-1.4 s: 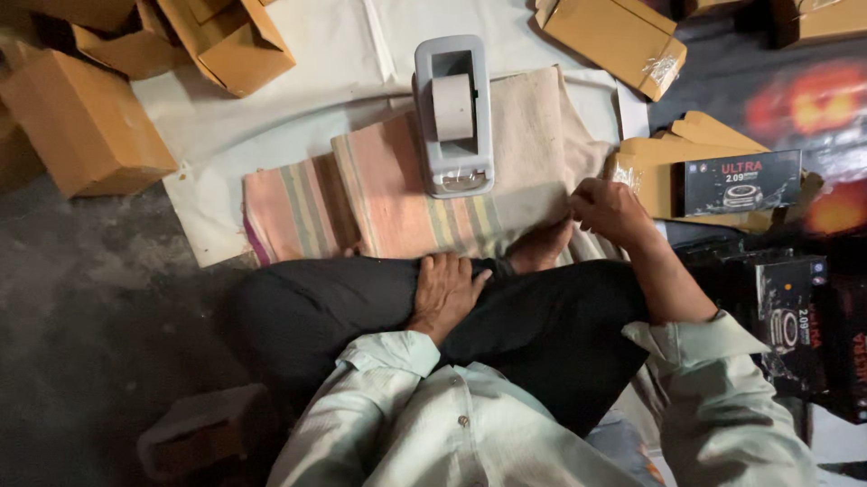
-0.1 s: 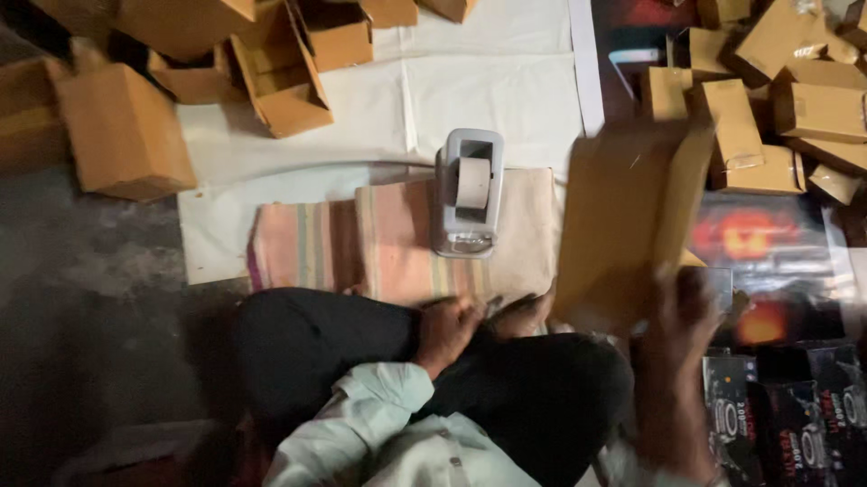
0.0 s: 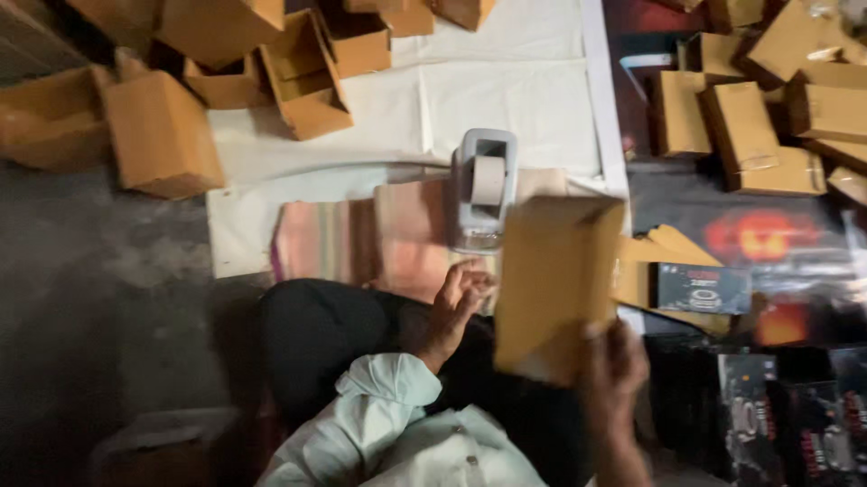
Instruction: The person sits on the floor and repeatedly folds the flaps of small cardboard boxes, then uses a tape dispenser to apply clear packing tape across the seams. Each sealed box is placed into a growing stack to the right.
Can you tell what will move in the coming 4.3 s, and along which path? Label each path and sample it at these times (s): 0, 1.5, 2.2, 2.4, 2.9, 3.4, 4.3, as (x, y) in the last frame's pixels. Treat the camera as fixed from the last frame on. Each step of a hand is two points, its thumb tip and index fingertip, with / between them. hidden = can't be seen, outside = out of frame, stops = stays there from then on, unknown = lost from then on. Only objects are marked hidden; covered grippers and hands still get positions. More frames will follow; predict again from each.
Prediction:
small brown cardboard box: (558, 288) (493, 359) (504, 334) (501, 326) stops
gray tape dispenser: (485, 189) (485, 189) (527, 192) stops
left hand: (480, 290)/(479, 272) (502, 312)/(491, 296) (509, 276)/(501, 255) (506, 269)/(497, 250) (507, 264)/(497, 252) (506, 260)/(502, 250) (497, 256)/(502, 252)
right hand: (593, 319)/(597, 320) (525, 310)/(534, 292) (536, 222)/(549, 220) (528, 223)/(535, 229) (529, 253)/(531, 254) (526, 278)/(549, 271) (530, 275)/(557, 276)

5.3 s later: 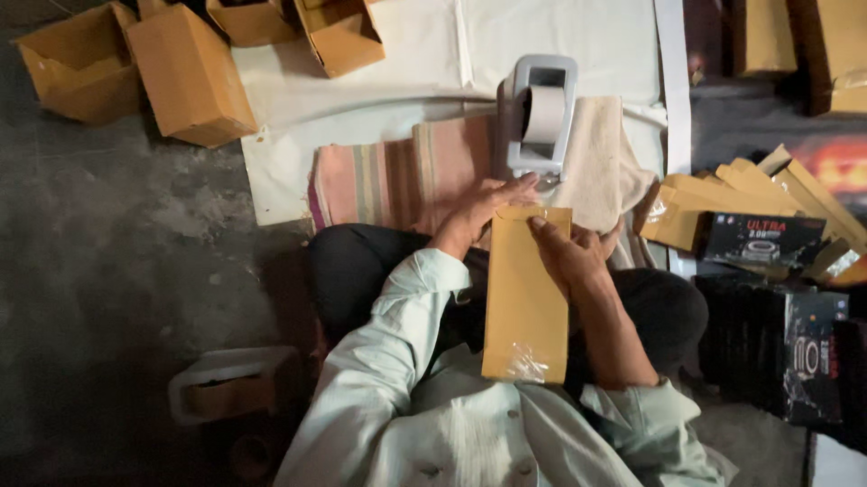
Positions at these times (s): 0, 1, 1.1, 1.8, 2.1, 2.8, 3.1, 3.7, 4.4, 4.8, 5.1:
small brown cardboard box: (528, 294) (513, 306) (511, 313) (509, 271) (519, 258) (508, 275) (499, 270) (489, 276) (508, 249) (514, 248) (500, 246)
left hand: (529, 181)/(534, 199) (517, 240)/(512, 223) (519, 259)/(511, 229) (485, 201)/(473, 201) (455, 215)/(443, 209) (575, 320)/(592, 240) (579, 304)/(564, 230) (552, 311)/(543, 243) (457, 216)/(452, 207) (488, 225)/(470, 210) (549, 279)/(537, 216)
right hand: (539, 222)/(546, 228) (505, 284)/(525, 263) (499, 291)/(523, 272) (536, 302)/(555, 271) (566, 266)/(647, 229) (562, 260)/(574, 238) (568, 261)/(568, 257) (528, 278)/(558, 223) (561, 229)/(562, 215) (572, 217)/(568, 209) (559, 221)/(560, 207)

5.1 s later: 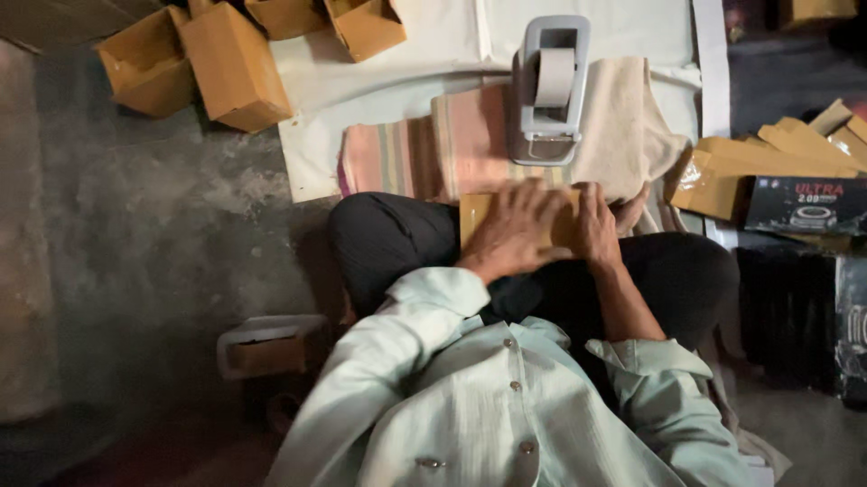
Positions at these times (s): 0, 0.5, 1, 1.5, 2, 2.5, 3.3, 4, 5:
small brown cardboard box: (734, 183) (734, 183) (734, 183) (734, 183) (734, 183) (734, 183) (734, 183) (734, 183) (715, 190)
left hand: (568, 250)/(553, 188) (550, 272)/(548, 189) (576, 257)/(577, 182) (518, 267)/(517, 182) (577, 239)/(575, 192) (545, 271)/(535, 187) (477, 185)/(473, 183) (458, 181)/(464, 177) (483, 199)/(474, 208)
right hand: (583, 198)/(585, 185) (567, 212)/(573, 197) (571, 203)/(573, 183) (564, 197)/(561, 187) (557, 207)/(557, 183) (559, 199)/(558, 191) (578, 189)/(576, 174) (576, 232)/(576, 223) (684, 199)/(721, 148)

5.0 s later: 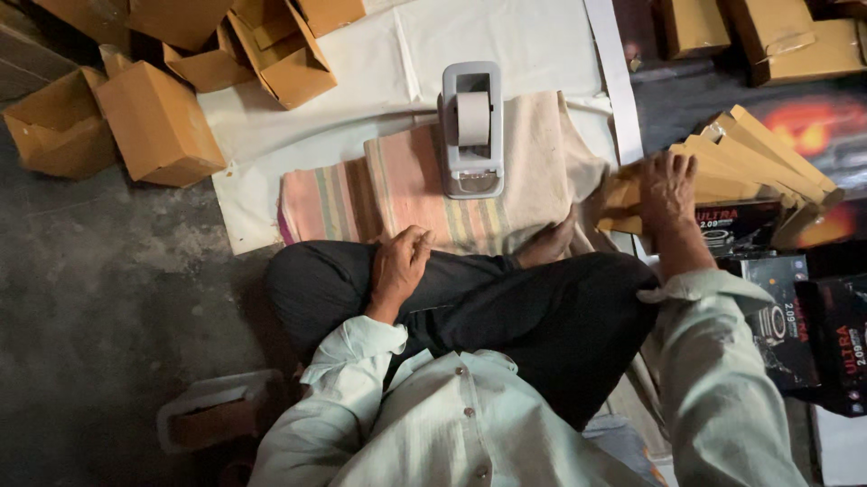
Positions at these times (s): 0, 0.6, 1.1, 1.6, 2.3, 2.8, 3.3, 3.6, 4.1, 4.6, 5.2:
small brown cardboard box: (650, 196) (600, 204) (471, 279) (474, 285) (478, 295) (478, 293) (478, 291) (477, 267) (472, 264) stops
left hand: (432, 233)/(425, 241) (516, 272)/(512, 230) (424, 223)/(427, 212) (440, 242)/(441, 230) (470, 245)/(458, 232) (460, 241)/(460, 230) (473, 241)/(462, 221) (449, 176)/(435, 167) (469, 164)/(464, 168) (466, 202)/(462, 202) (463, 205)/(439, 204)
right hand: (625, 206)/(650, 157) (574, 245)/(577, 224) (477, 247)/(500, 198) (486, 229)/(491, 225) (482, 241)/(489, 225) (489, 251)/(494, 230) (479, 236)/(493, 226) (476, 207)/(484, 203) (476, 206)/(485, 200) (482, 207)/(483, 199) (485, 212)/(485, 200)

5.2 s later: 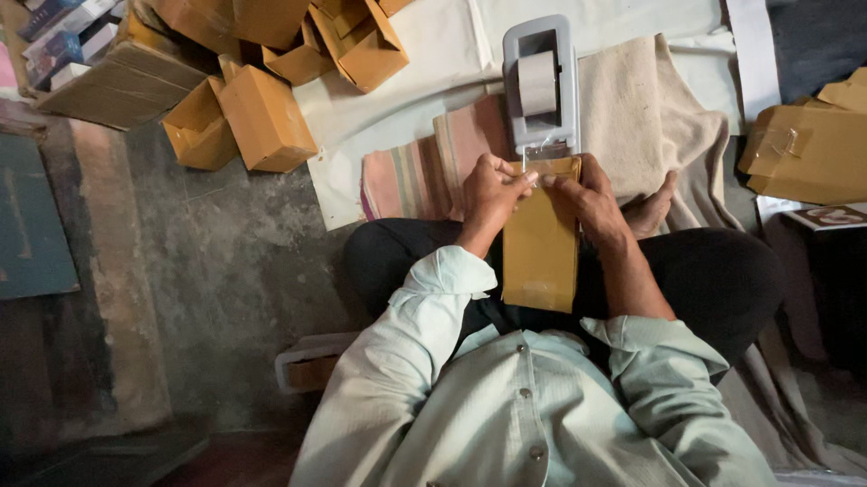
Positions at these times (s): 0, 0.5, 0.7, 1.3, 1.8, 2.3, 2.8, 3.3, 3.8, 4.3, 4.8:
small brown cardboard box: (542, 235) (542, 237) (542, 235) (539, 235) (543, 243) (542, 246) (544, 251) (544, 258) (546, 264) (538, 297) (527, 294)
left hand: (533, 175)/(508, 175) (532, 182)/(502, 172) (527, 164)/(512, 169) (535, 170)/(504, 163) (512, 168)/(525, 168) (495, 151)/(521, 157) (536, 175)/(542, 167) (544, 166)/(550, 180) (548, 170)/(553, 178) (535, 242)/(542, 235) (538, 286)/(521, 253)
right hand: (555, 182)/(558, 169) (560, 179)/(560, 168) (555, 182)/(558, 172) (549, 171)/(556, 167) (543, 179)/(549, 176) (540, 187)/(549, 178) (599, 164)/(613, 159) (536, 195)/(544, 185) (543, 198)/(544, 192) (532, 270)/(559, 243) (526, 287)/(531, 252)

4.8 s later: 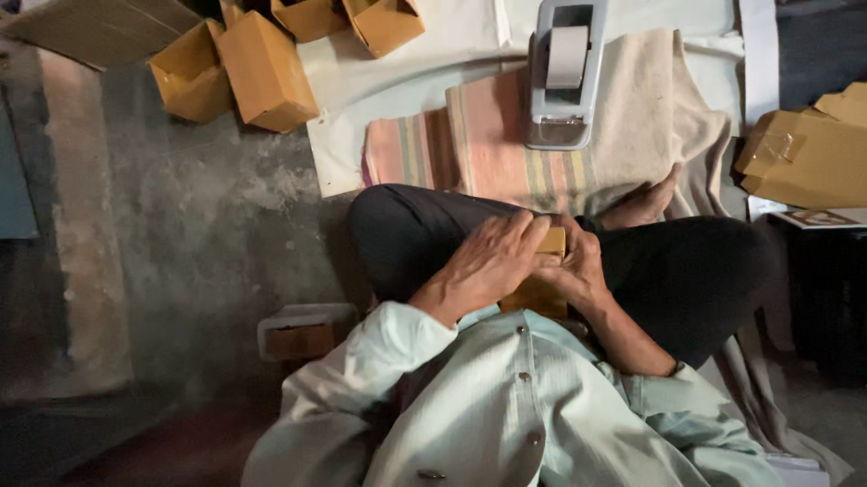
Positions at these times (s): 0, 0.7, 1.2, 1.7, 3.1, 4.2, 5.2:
small brown cardboard box: (536, 271) (529, 221) (554, 193) (549, 186) (542, 201) (556, 211) (556, 213)
left hand: (552, 260)/(537, 227) (452, 197)/(450, 192) (462, 185)/(466, 171) (465, 188)/(468, 175) (469, 185)/(471, 175) (496, 178)/(495, 172) (600, 262)/(581, 173)
right hand: (534, 264)/(539, 231) (594, 216)/(606, 200) (629, 200)/(649, 180) (624, 194)/(642, 185) (586, 186)/(621, 176) (622, 166)/(624, 157) (630, 167)/(619, 163)

